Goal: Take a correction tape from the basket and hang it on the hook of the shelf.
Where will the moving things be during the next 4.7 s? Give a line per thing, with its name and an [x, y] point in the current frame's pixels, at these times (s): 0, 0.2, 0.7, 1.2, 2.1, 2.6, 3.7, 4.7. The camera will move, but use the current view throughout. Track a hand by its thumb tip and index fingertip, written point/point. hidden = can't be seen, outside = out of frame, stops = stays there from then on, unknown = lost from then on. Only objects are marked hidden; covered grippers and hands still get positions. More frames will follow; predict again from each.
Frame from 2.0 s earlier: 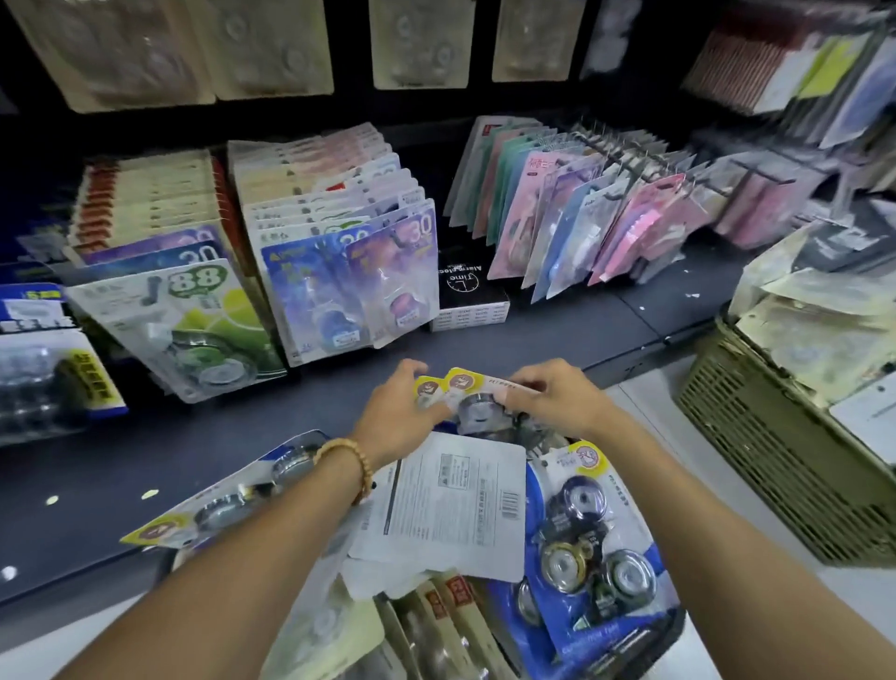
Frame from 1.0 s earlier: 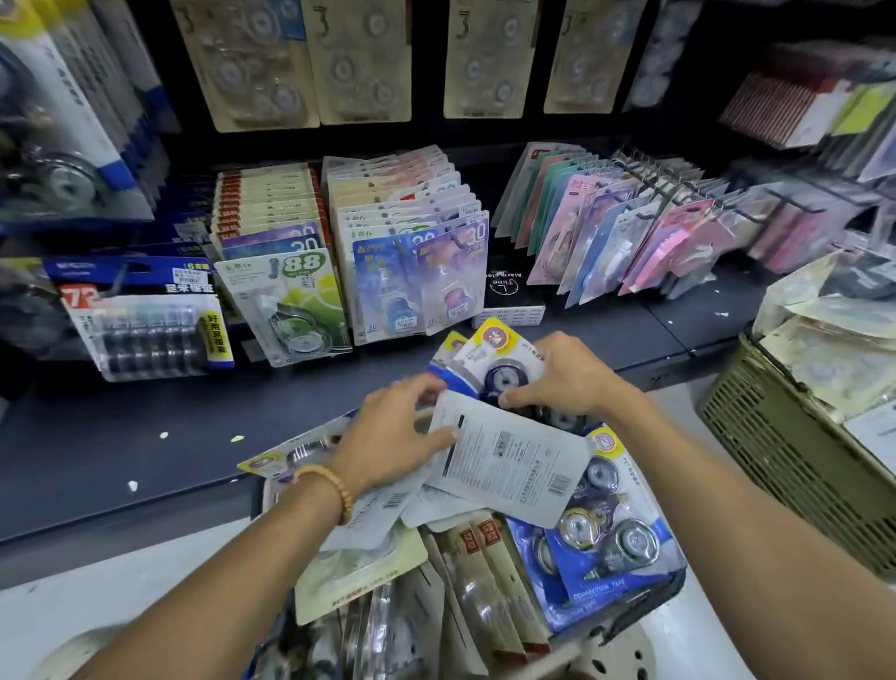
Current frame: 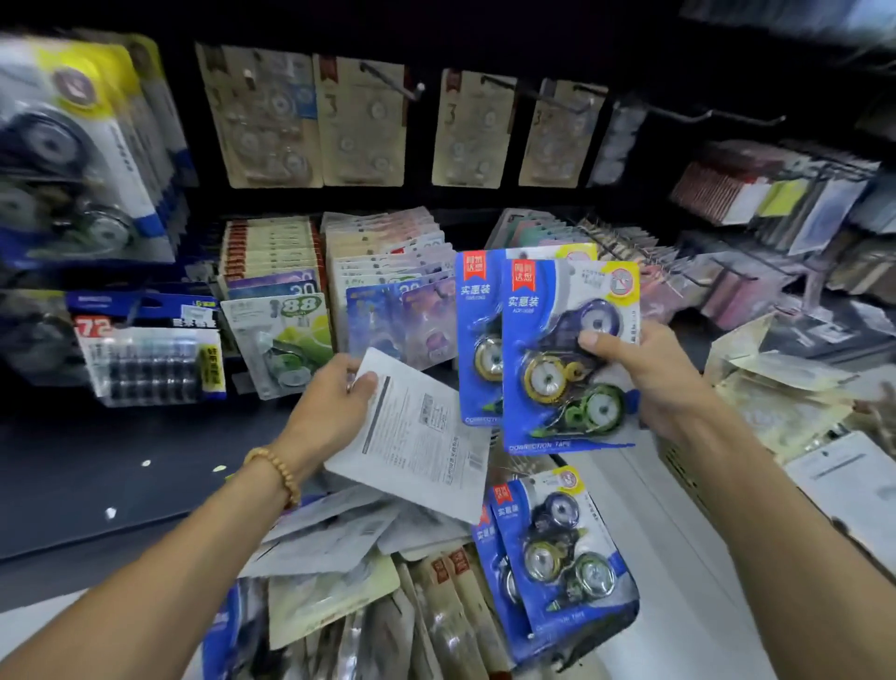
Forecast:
blue correction tape pack: [570, 356] [500, 391] [337, 354] [99, 276] [5, 178] outside hidden hidden
blue correction tape pack: [486, 338] [409, 389] [226, 381] [79, 397] [5, 448] [7, 401] outside outside
blue correction tape pack with white back: [416, 435] [361, 432] [195, 462] [3, 505] outside outside outside outside
left hand: [372, 366]/[375, 375] [346, 343]/[361, 367] [184, 351]/[204, 350] outside outside outside outside outside
right hand: [576, 339]/[575, 323] [503, 364]/[502, 354] [347, 315]/[356, 304] [92, 209]/[113, 201] [3, 119]/[59, 159] outside/[52, 318] [21, 178]/[93, 132] outside

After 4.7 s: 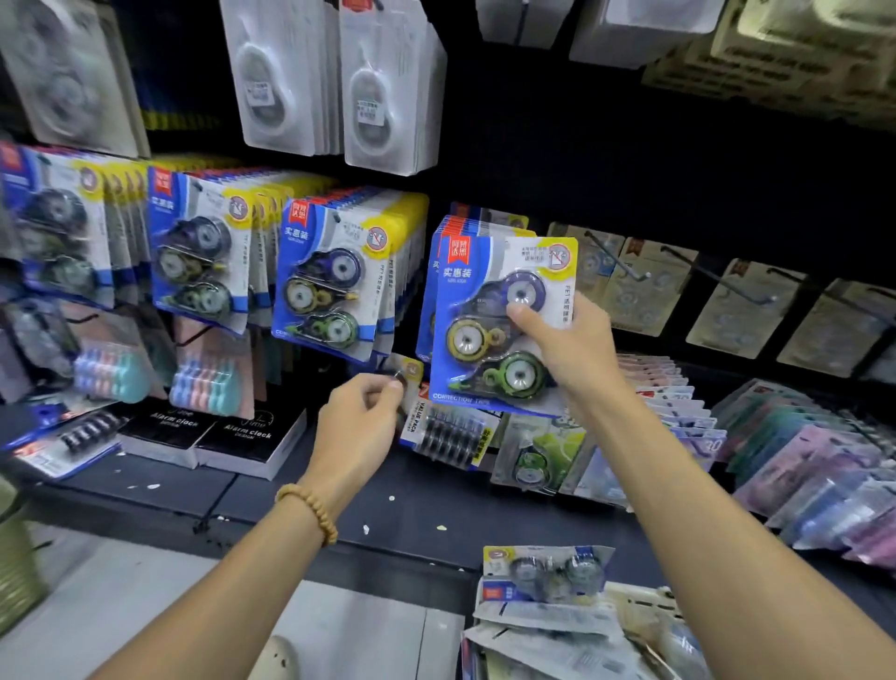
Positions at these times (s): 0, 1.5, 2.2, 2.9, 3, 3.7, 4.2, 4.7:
blue correction tape pack with white back: [501, 322] [475, 291] [475, 291] [475, 291] [475, 291] [475, 291] [475, 291] hidden
blue correction tape pack: [546, 575] [546, 575] [546, 575] [582, 585] [586, 584] [631, 507] [534, 481] [493, 307]
blue correction tape pack: hidden [568, 623] [575, 602] [519, 565] [516, 570] [479, 538] [436, 433] [399, 418]
blue correction tape pack: hidden [590, 663] [575, 619] [565, 598] [563, 601] [523, 603] [460, 527] [430, 502]
left hand: [396, 381]/[405, 388] [510, 617]/[501, 599] [538, 588]/[523, 581] [506, 595]/[491, 563] [502, 596]/[491, 567] [482, 539]/[465, 519] [455, 439]/[441, 421] [409, 419]/[395, 401]
right hand: [509, 305]/[519, 287] [566, 554]/[579, 551] [591, 632]/[586, 596] [589, 601]/[585, 564] [580, 601]/[583, 568] [679, 489]/[706, 475] [550, 480]/[559, 462] [508, 305]/[520, 297]

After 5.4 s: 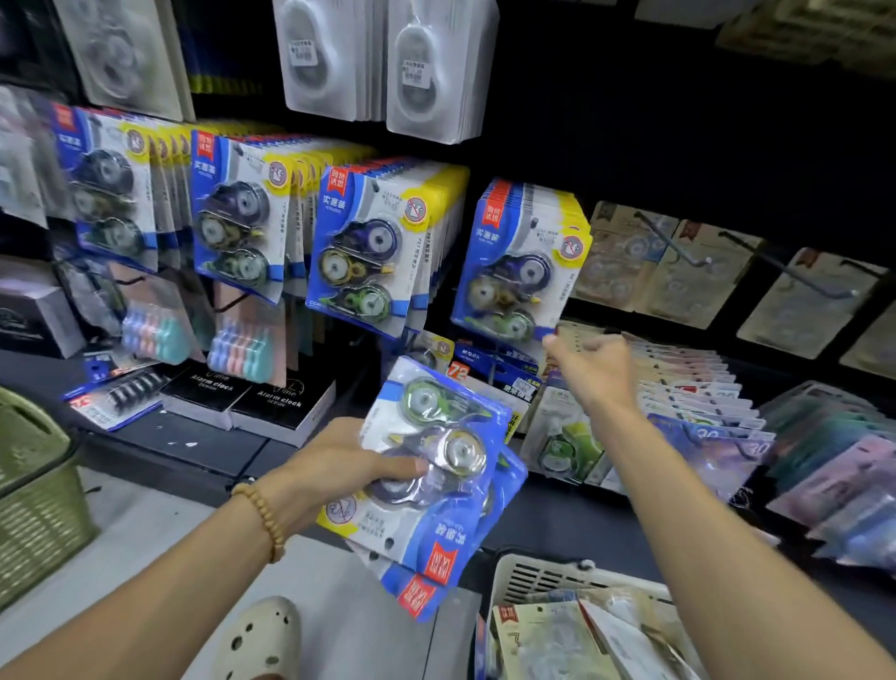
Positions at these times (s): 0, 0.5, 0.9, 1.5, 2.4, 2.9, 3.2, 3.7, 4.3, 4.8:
blue correction tape pack: [420, 467] [515, 475] [544, 361] [581, 270] [596, 261] [535, 251] [535, 251] hidden hidden hidden
blue correction tape pack: [455, 533] [519, 550] [487, 420] [473, 420] [470, 416] [500, 415] [529, 370] [525, 298] [523, 292] [525, 301]
left hand: [426, 469]/[421, 455] [482, 457]/[460, 449] [479, 392]/[483, 381] [433, 397]/[444, 388] [429, 393]/[440, 385] [458, 399]/[474, 385] [443, 389]/[444, 382] [437, 441]/[433, 435] [446, 446]/[442, 438] [444, 443]/[440, 436]
right hand: [544, 331]/[570, 359] [516, 453]/[511, 417] [563, 367]/[568, 355] [593, 275]/[605, 268] [602, 271]/[616, 273] [516, 359]/[510, 364] [545, 327]/[552, 324] [549, 249]/[549, 270] [548, 242]/[550, 258] [547, 250]/[551, 269]

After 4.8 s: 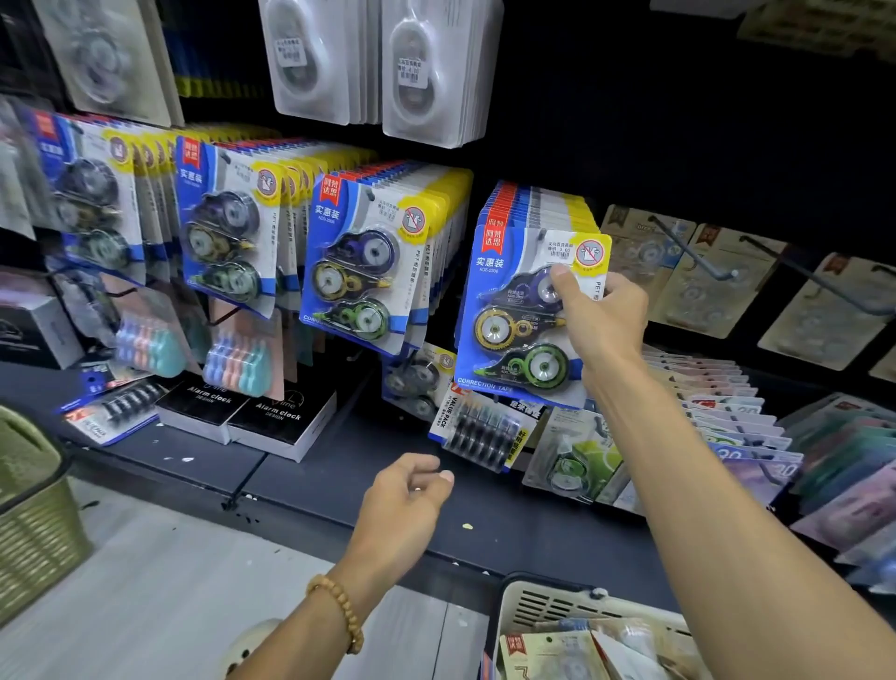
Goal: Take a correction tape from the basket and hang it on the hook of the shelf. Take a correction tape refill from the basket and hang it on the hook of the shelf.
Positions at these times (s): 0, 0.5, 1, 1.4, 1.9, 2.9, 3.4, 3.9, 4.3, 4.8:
blue correction tape pack: [532, 315] [517, 288] [517, 288] [517, 288] [517, 288] [517, 288] [517, 288] [517, 288] [517, 288] hidden
blue correction tape pack: hidden hidden outside outside outside outside outside [554, 678] [564, 458] [551, 299]
cream tape refill pack: [553, 658] [553, 658] [553, 658] [542, 672] [543, 631] [500, 621] [516, 609] [526, 569] [609, 453] [565, 421]
cream tape refill pack: [626, 658] [626, 658] [626, 658] [626, 658] [624, 659] [621, 663] [680, 614] [597, 611] [660, 514] [617, 482]
left hand: [446, 470]/[442, 461] [477, 485]/[473, 476] outside outside outside outside/[489, 666] outside/[505, 648] [582, 666]/[562, 624] [526, 452]/[527, 427] [516, 303]/[513, 290]
right hand: [557, 262]/[561, 282] [570, 302]/[575, 316] [610, 609]/[618, 624] outside outside/[577, 645] outside [802, 624]/[790, 619] [678, 574]/[686, 566] [759, 478]/[758, 470] [702, 426]/[699, 415]

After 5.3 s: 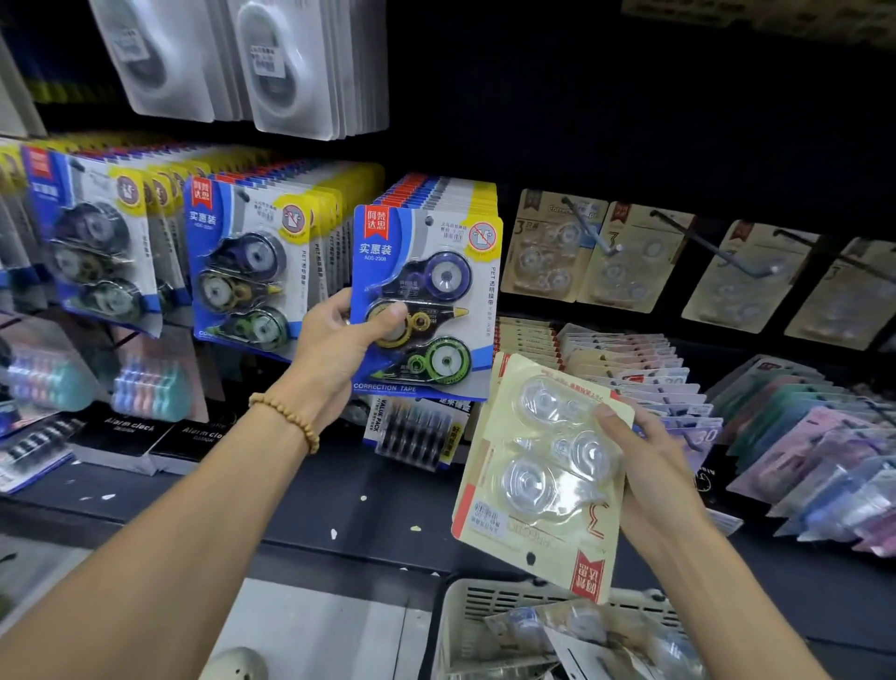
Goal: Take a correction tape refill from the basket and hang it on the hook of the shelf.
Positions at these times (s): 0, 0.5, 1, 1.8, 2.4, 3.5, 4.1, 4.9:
cream tape refill pack: [490, 421] [487, 412] [505, 405] [526, 575] [481, 425] [558, 406] [599, 336] [569, 321]
cream tape refill pack: [545, 477] [539, 474] [568, 472] [563, 504] [682, 323] [611, 287] hidden hidden
left hand: [404, 308]/[396, 294] [405, 303]/[397, 296] [481, 412]/[477, 433] [507, 529]/[508, 469] [464, 459]/[461, 409] [548, 463]/[536, 414] [506, 442]/[509, 441] [586, 587]/[579, 578]
right hand: [595, 407]/[598, 391] [592, 403]/[593, 388] [630, 405]/[626, 396] [600, 472]/[598, 454] [713, 344]/[729, 323] [604, 370]/[600, 364] [627, 279]/[639, 288] [726, 458]/[731, 458]

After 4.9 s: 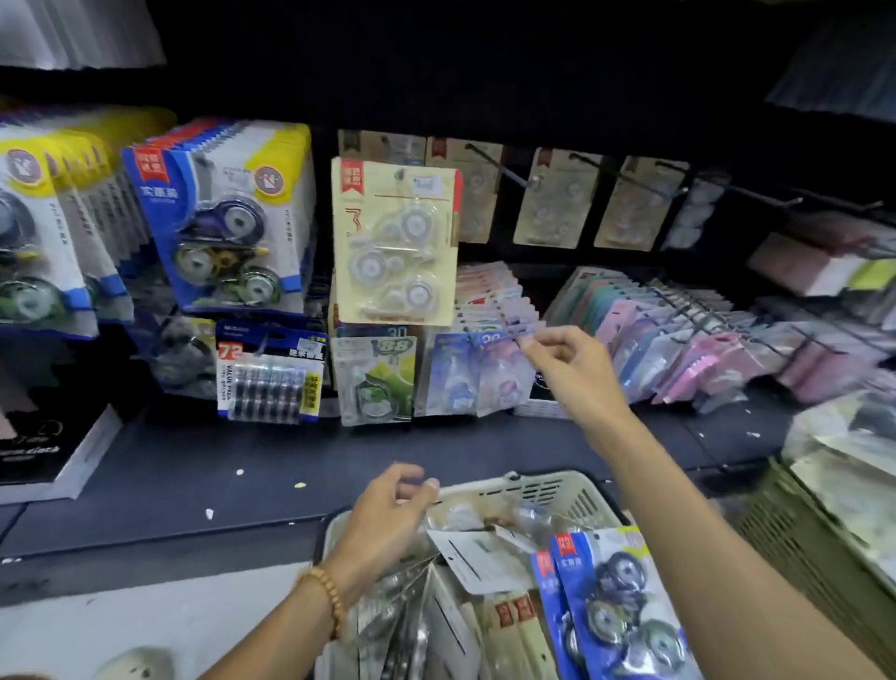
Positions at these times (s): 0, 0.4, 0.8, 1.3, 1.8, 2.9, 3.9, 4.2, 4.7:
bunch of blue correction tape packs: [616, 610] [616, 610] [598, 619] [585, 554] [492, 514] [424, 496] [228, 401] [226, 406] [195, 419]
cream tape refill pack: hidden hidden hidden hidden hidden [550, 483] [400, 251] [403, 250] [382, 243]
tan tape refill pack: hidden hidden hidden hidden hidden [470, 483] [330, 399] [323, 405] [296, 409]
left hand: [432, 479]/[429, 475] [561, 601]/[555, 588] [573, 596]/[551, 558] [553, 525]/[548, 502] [504, 540]/[470, 508] [461, 501]/[422, 481] [285, 400]/[263, 376] [280, 405]/[259, 381] [247, 409]/[225, 394]
right hand: [521, 343]/[527, 344] [659, 582]/[671, 572] [602, 611]/[625, 578] [596, 547]/[612, 519] [540, 490]/[537, 494] [556, 460]/[561, 438] [417, 222]/[419, 219] [423, 225]/[426, 236] [396, 317]/[404, 351]

